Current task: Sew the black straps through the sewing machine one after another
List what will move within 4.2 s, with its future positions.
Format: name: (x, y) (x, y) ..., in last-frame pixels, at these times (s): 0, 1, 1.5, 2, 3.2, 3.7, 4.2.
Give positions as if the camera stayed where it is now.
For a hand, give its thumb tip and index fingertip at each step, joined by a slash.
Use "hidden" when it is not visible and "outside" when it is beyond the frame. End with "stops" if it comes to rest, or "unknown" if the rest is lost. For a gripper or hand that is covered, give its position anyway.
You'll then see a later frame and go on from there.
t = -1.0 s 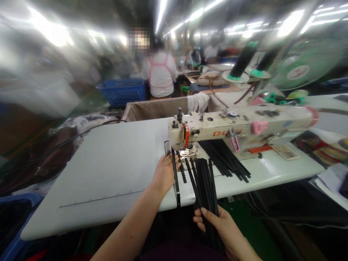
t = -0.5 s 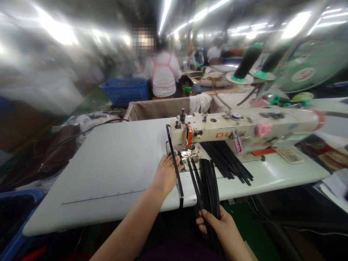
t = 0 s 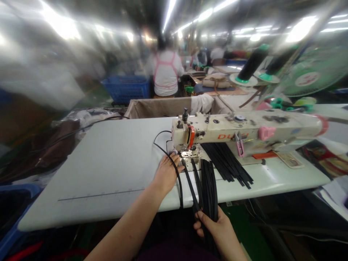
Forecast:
bundle of black straps: (209, 196) (206, 192) (205, 190) (206, 191) (207, 197) (206, 197) (205, 195)
black strap: (177, 173) (174, 186) (172, 192) (172, 193) hidden hidden hidden
black strap: (161, 133) (166, 142) (168, 145) (168, 145) (175, 173) (174, 176) (174, 176)
black strap: (191, 187) (186, 181) (186, 179) (186, 179) (182, 166) (170, 138) (170, 138)
right hand: (196, 208)/(201, 209) (189, 200)/(197, 202) (189, 199)/(197, 202) (189, 198)/(196, 201) (197, 211)/(201, 213) (195, 212)/(199, 210) (192, 210)/(197, 211)

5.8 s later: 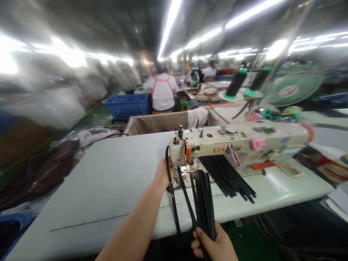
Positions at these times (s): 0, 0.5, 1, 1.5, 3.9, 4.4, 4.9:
black strap: (167, 163) (176, 197) (177, 194) (176, 189) hidden hidden hidden
black strap: (187, 199) (186, 196) (183, 186) hidden hidden (177, 198) (177, 197)
black strap: hidden hidden (197, 204) (193, 205) (185, 195) (186, 201) hidden
left hand: (175, 162)/(178, 161) (178, 180)/(182, 174) (180, 179)/(181, 174) (181, 180)/(181, 174) unknown

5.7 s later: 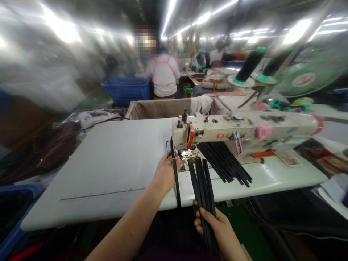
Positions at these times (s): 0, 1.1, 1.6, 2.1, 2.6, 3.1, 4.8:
bundle of black straps: (203, 193) (199, 187) (199, 186) (200, 187) (200, 192) (202, 194) (200, 187)
black strap: (176, 178) hidden (177, 193) hidden hidden hidden hidden
black strap: hidden hidden (171, 152) (173, 163) (177, 177) (179, 179) hidden
black strap: (194, 185) (187, 178) (187, 178) (186, 178) (186, 182) (183, 169) hidden
right hand: (199, 206)/(196, 203) (190, 196)/(195, 199) (188, 194)/(195, 198) (189, 195)/(195, 199) (194, 201)/(194, 208) (198, 206)/(195, 208) (191, 196)/(195, 199)

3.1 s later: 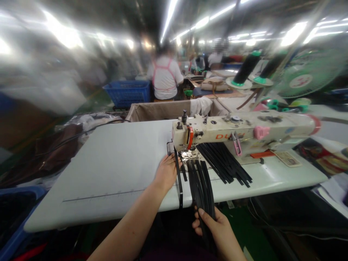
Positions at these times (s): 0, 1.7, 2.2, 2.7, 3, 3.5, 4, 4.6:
bundle of black straps: (202, 194) (200, 187) (200, 186) (201, 187) (202, 189) (202, 192) (203, 194) (201, 192)
black strap: (179, 180) hidden hidden (176, 197) hidden hidden hidden hidden
black strap: (183, 170) hidden hidden (170, 158) (176, 175) (177, 177) (177, 170) (173, 178)
black strap: hidden (187, 180) (187, 180) (187, 180) (186, 186) (185, 176) (177, 158) (170, 139)
right hand: (198, 206)/(196, 208) (192, 196)/(195, 199) (191, 194)/(195, 198) (192, 195)/(195, 199) (196, 196)/(196, 203) (199, 206)/(196, 207) (198, 206)/(198, 206) (196, 204)/(197, 205)

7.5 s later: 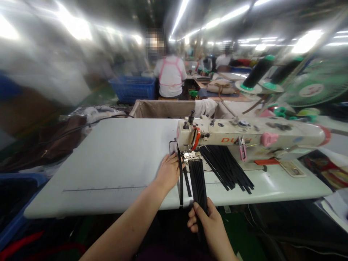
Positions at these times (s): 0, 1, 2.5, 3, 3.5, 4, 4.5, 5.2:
bundle of black straps: (199, 191) (203, 194) (201, 188) (200, 188) (201, 187) (203, 189) (217, 166) (212, 165)
black strap: (181, 178) (177, 177) hidden hidden (175, 195) hidden hidden hidden
black strap: (187, 180) (175, 138) hidden hidden (172, 147) (175, 173) stops
black strap: hidden (194, 188) (189, 180) (188, 179) (187, 179) (186, 182) (185, 172) (173, 137)
right hand: (193, 199)/(195, 203) (195, 206)/(193, 205) (193, 197)/(196, 200) (193, 196)/(195, 200) (194, 195)/(195, 199) (196, 198)/(196, 202) (215, 175)/(216, 168) (213, 175)/(218, 174)

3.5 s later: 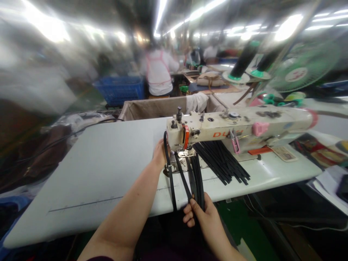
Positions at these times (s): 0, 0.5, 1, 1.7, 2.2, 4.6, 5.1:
bundle of black straps: (197, 186) (199, 187) (212, 161) (207, 161) (208, 160) (201, 188) (200, 186)
black strap: (166, 147) (171, 174) (172, 174) (172, 176) (169, 179) hidden hidden
black strap: (183, 178) (183, 181) (181, 171) (165, 136) (166, 137) hidden hidden
left hand: (171, 143)/(173, 142) (175, 164)/(179, 161) (177, 165)/(179, 160) stops
right hand: (190, 195)/(193, 198) (192, 198)/(194, 201) (210, 171)/(212, 163) (209, 171)/(214, 169) (210, 172)/(214, 171) (191, 203)/(193, 200) (190, 200)/(193, 201)

